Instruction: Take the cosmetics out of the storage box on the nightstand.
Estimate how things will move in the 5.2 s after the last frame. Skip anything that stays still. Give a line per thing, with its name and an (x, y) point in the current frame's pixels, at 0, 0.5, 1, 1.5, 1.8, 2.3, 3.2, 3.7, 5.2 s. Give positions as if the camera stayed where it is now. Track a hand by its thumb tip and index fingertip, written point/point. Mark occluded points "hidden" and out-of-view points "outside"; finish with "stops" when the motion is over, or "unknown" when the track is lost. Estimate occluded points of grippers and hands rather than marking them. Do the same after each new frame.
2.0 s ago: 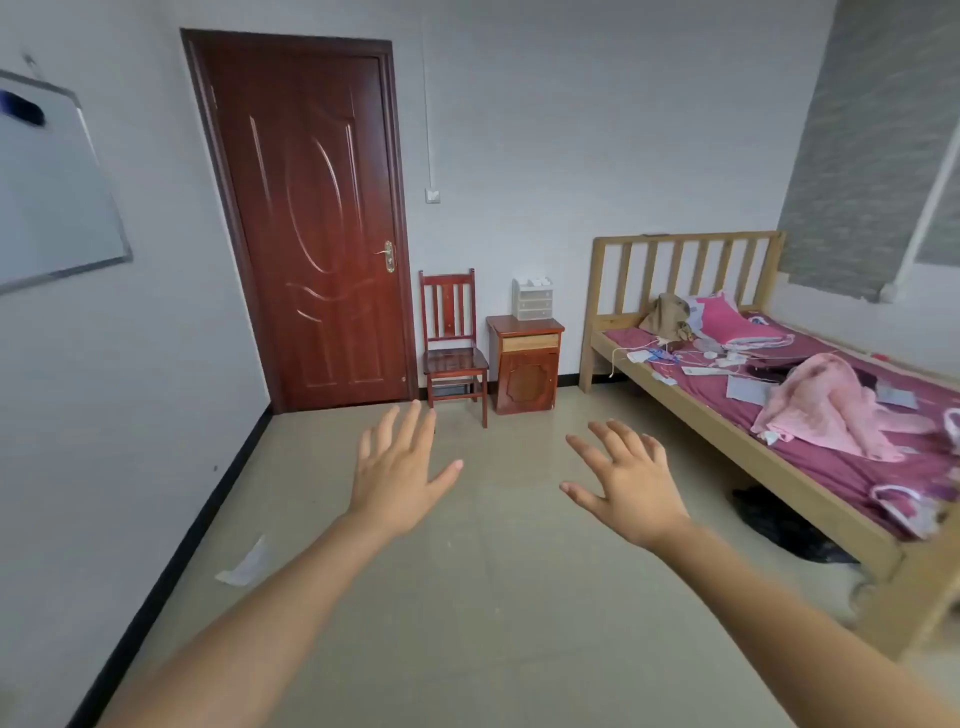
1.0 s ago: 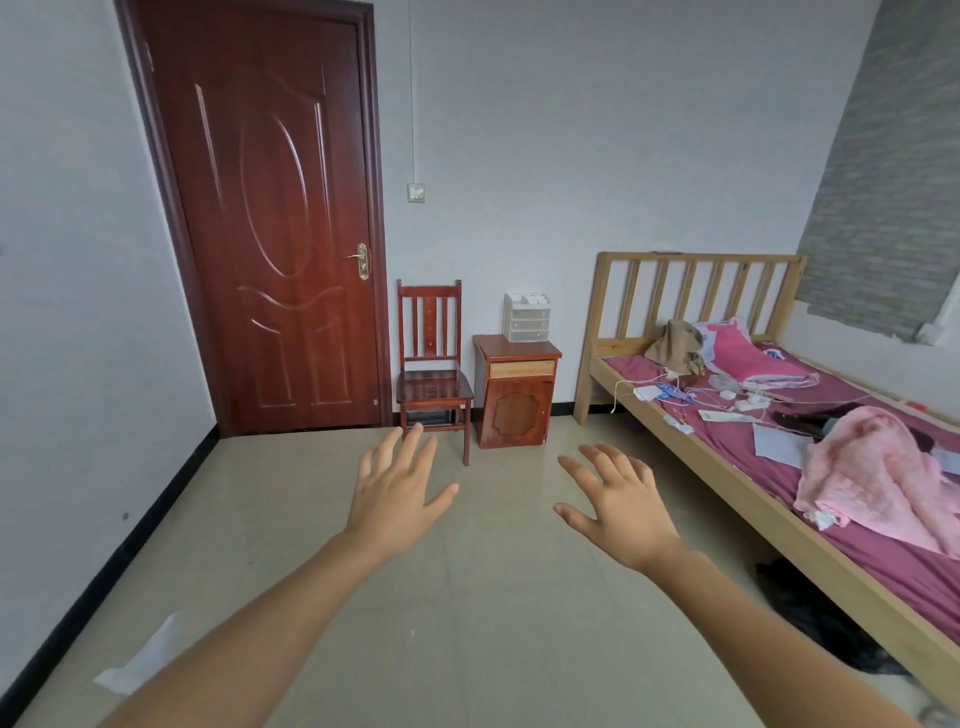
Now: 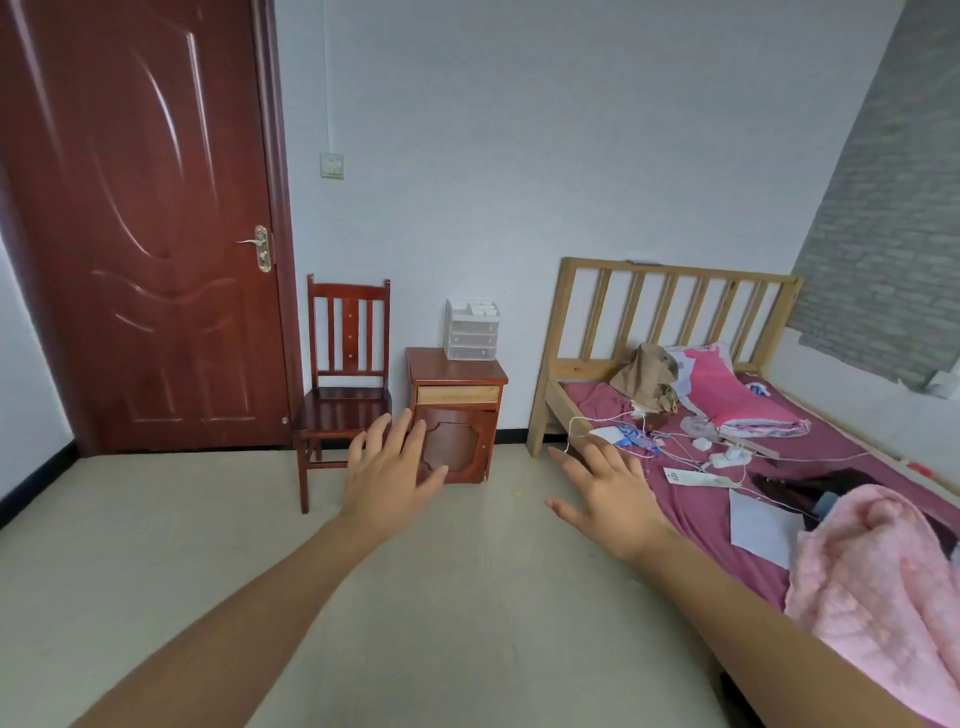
left hand: (450, 457)/(421, 416) (436, 381)/(415, 356) (414, 331)/(396, 323) (410, 303)/(395, 303) (415, 301)/(404, 303) (452, 300)/(445, 299) (463, 311)/(451, 311) (459, 316)/(455, 320) (457, 316)/(453, 306)
right hand: (548, 501)/(557, 480) (502, 393)/(502, 373) (464, 336)/(476, 354) (444, 317)/(447, 320) (448, 315)/(453, 318) (478, 301)/(485, 313) (479, 317)/(483, 324) stops

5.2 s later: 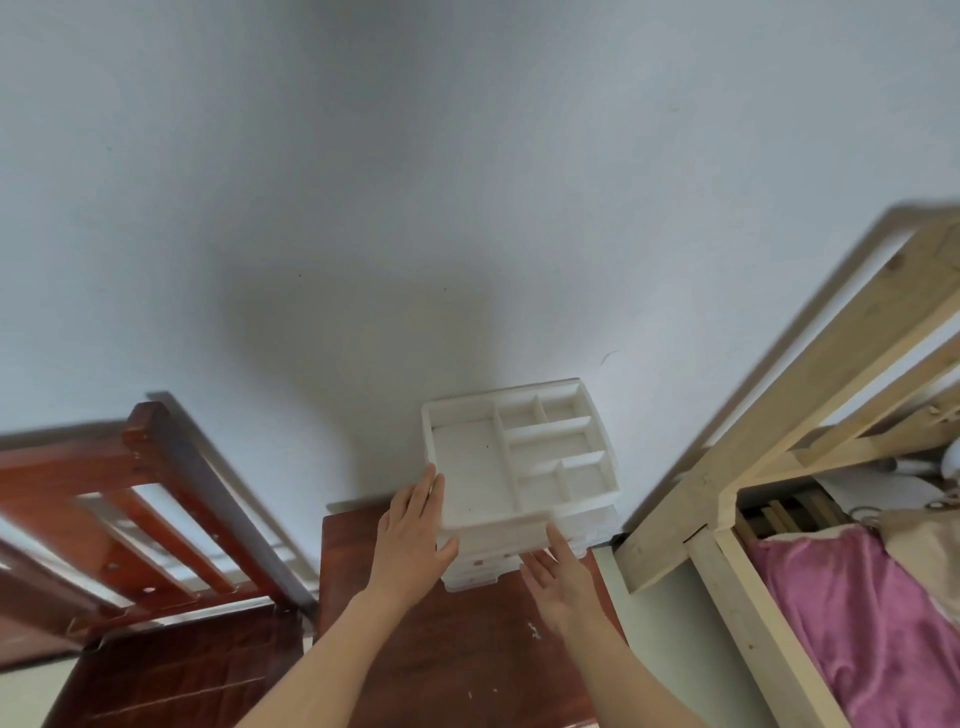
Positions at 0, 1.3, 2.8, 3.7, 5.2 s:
clear plastic organizer drawer: (525, 537) (538, 573) (538, 588) stops
blue and maroon cosmetic tubes: hidden hidden (552, 597) (524, 576) (627, 534)
left hand: (459, 527)/(440, 464) (492, 643)/(472, 632) (493, 688)/(477, 641) (501, 643)/(477, 635) (536, 617)/(523, 612)
right hand: (540, 528)/(532, 533) (560, 619)/(550, 614) (597, 599)/(587, 588) (549, 571)/(535, 552) (624, 550)/(617, 541)

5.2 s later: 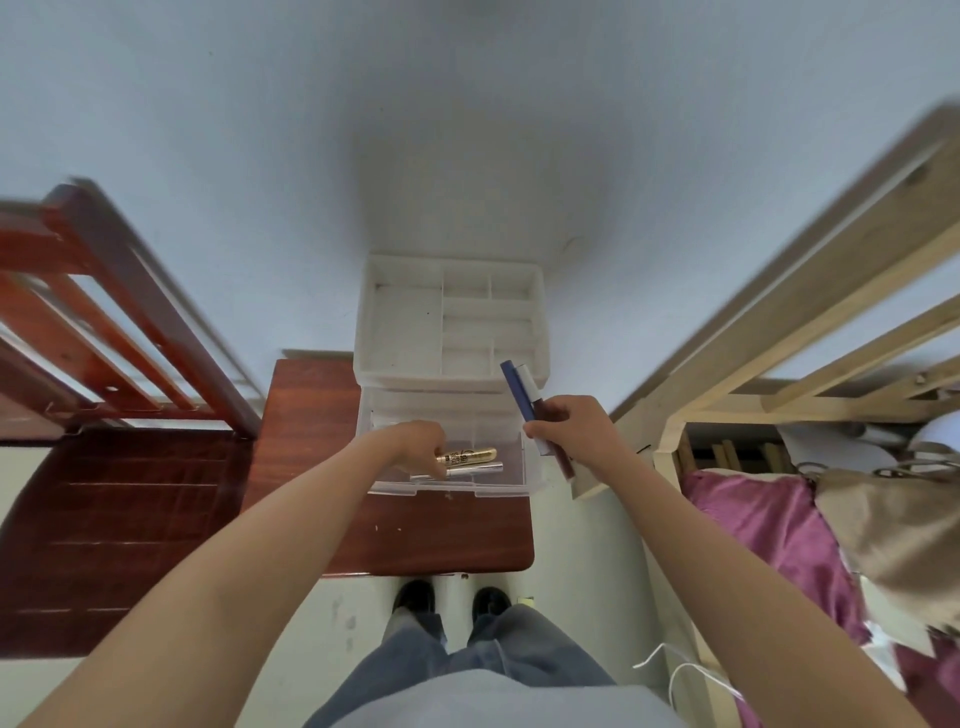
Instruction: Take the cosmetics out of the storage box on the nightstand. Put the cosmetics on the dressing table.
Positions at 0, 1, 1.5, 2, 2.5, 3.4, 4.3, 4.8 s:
clear plastic organizer drawer: (447, 450) (447, 450) (450, 453) (452, 435) (446, 406) (367, 415) hidden hidden
gold and silver cosmetic pens: (462, 461) (409, 449) (359, 462) (372, 442) (370, 393) (129, 425) hidden hidden
blue and maroon cosmetic tubes: (534, 413) (527, 437) (498, 481) (498, 456) (495, 402) (290, 384) outside outside
left hand: (439, 473)/(423, 463) (410, 485)/(420, 460) (379, 480)/(380, 487) (390, 464)/(384, 481) (388, 416)/(393, 419) (186, 446)/(195, 459) outside outside
right hand: (524, 425)/(524, 419) (518, 461)/(522, 453) (495, 512)/(502, 501) (493, 481)/(499, 476) (497, 424)/(500, 417) (301, 406)/(317, 388) outside outside

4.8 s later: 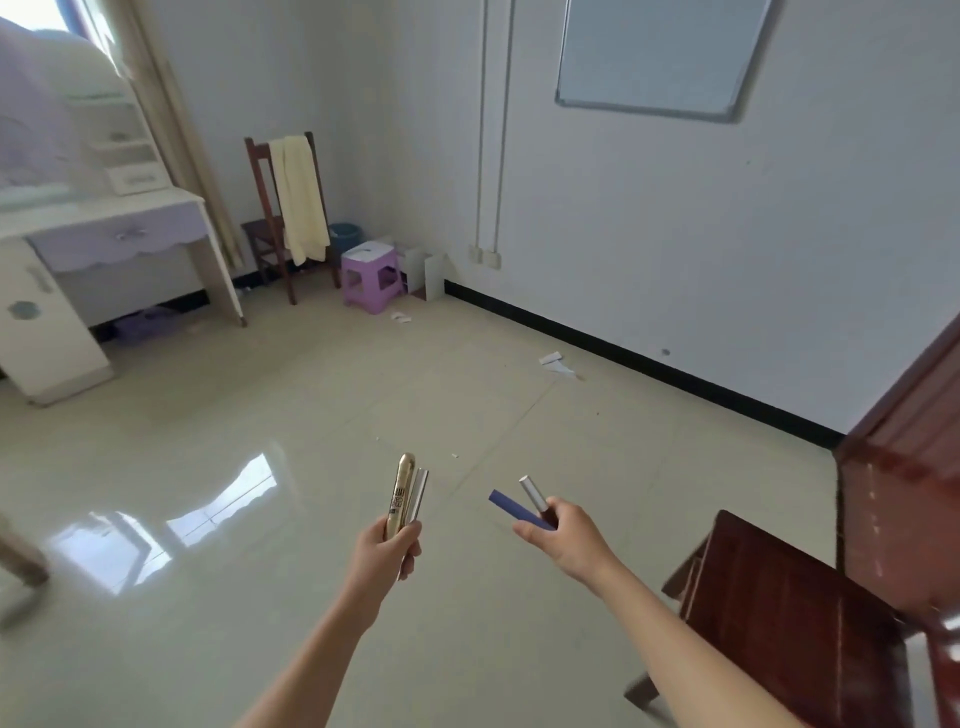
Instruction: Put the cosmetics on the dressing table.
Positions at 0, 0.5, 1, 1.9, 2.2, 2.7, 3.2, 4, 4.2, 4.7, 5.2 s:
gold and silver cosmetic pens: (403, 503) (459, 425) (350, 369) (220, 253) (157, 248) (7, 229) outside outside outside outside outside
blue and maroon cosmetic tubes: (531, 509) (564, 395) (441, 327) (289, 223) (225, 222) (89, 197) (58, 186) outside outside outside outside
left hand: (421, 527)/(412, 542) (482, 438)/(487, 446) (370, 379)/(376, 382) (238, 258)/(242, 257) (177, 252)/(182, 251) (27, 233)/(32, 234) (2, 213)/(5, 212) outside outside outside outside
right hand: (514, 523)/(550, 527) (550, 412)/(582, 407) (433, 344)/(458, 335) (286, 236)/(305, 229) (224, 235)/(241, 226) (89, 211)/(108, 202) (58, 198)/(74, 193) outside outside outside outside

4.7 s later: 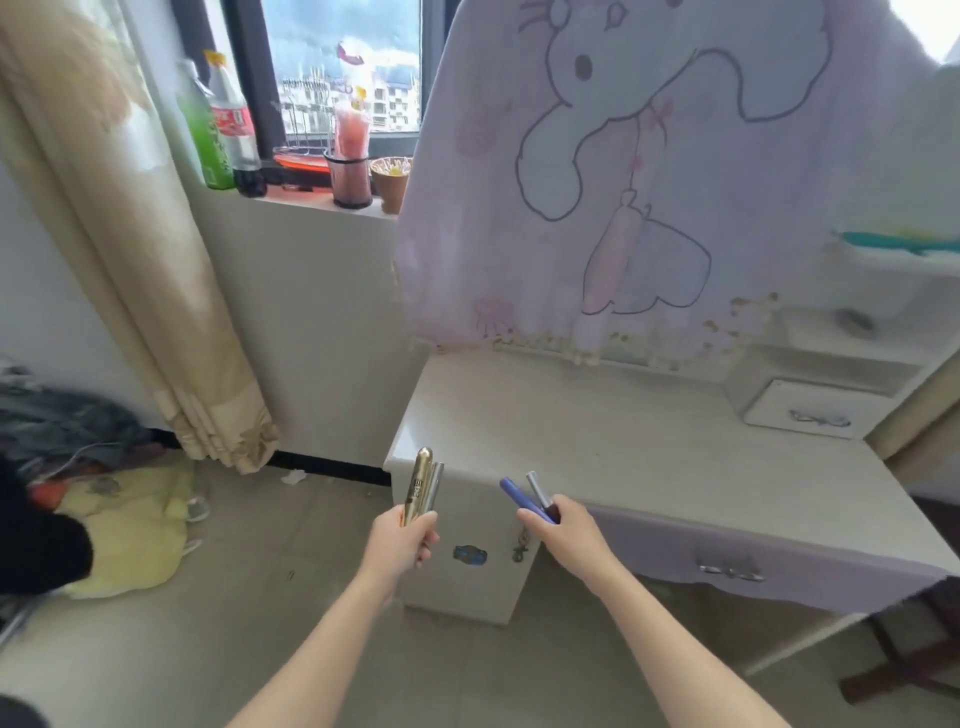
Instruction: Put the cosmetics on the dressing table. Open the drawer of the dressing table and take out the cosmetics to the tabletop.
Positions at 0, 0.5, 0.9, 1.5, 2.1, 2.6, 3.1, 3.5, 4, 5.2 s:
gold and silver cosmetic pens: (422, 489) (440, 429) (444, 397) (448, 399) (455, 403) stops
blue and maroon cosmetic tubes: (535, 501) (522, 429) (500, 399) (478, 393) (479, 407) stops
left hand: (431, 518)/(430, 529) (446, 451)/(449, 454) (447, 412)/(445, 413) (451, 409)/(443, 411) (445, 410)/(440, 409) (446, 411)/(444, 409) (445, 394)/(443, 397) (529, 402)/(527, 396) (667, 545)/(657, 524) (667, 518)/(645, 506)
right hand: (519, 510)/(550, 526) (510, 440)/(531, 448) (494, 411)/(502, 417) (471, 403)/(476, 410) (486, 404)/(488, 412) (480, 405)/(487, 410) (489, 399)/(498, 399) (568, 427)/(589, 421) (736, 612)/(764, 608) (768, 573)/(767, 582)

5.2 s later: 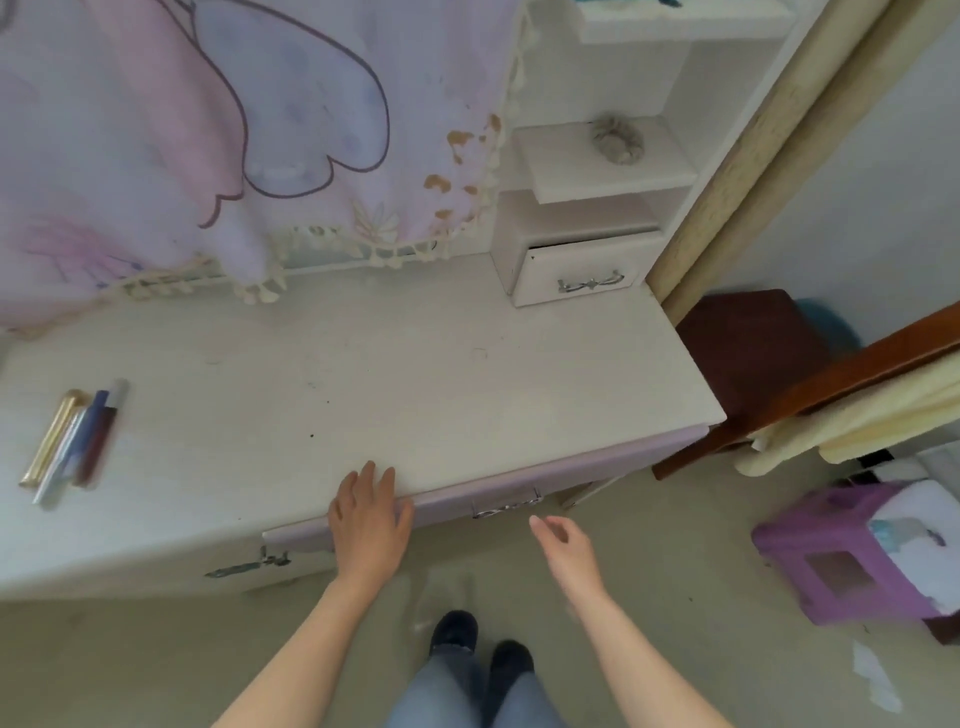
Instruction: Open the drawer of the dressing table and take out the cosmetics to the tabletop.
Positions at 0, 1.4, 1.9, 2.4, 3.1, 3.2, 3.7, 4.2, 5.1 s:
wide lilac-fronted drawer: (504, 495) (518, 507) (532, 574) (530, 586) stops
dark rectangular makeup palette: hidden hidden (404, 561) (404, 561) (404, 561) (404, 561) (401, 558) (390, 559) (202, 474)
beige foundation bottle with black cap: hidden hidden (479, 544) (479, 544) (479, 544) (479, 544) (464, 533) (459, 537) (272, 383)
left hand: (406, 500)/(388, 482) (423, 503)/(385, 464) (425, 509)/(388, 465) (426, 511)/(388, 464) (384, 567)/(370, 542) (382, 574)/(367, 550) (385, 575)/(391, 523) (383, 575)/(372, 531) (209, 497)/(186, 442)
right hand: (529, 522)/(535, 520) (543, 497)/(546, 504) (565, 558)/(564, 568) (562, 545)/(556, 560) (554, 561)/(598, 547) (534, 551)/(563, 519) (463, 544)/(469, 515) (458, 542)/(454, 515) (263, 400)/(264, 367)

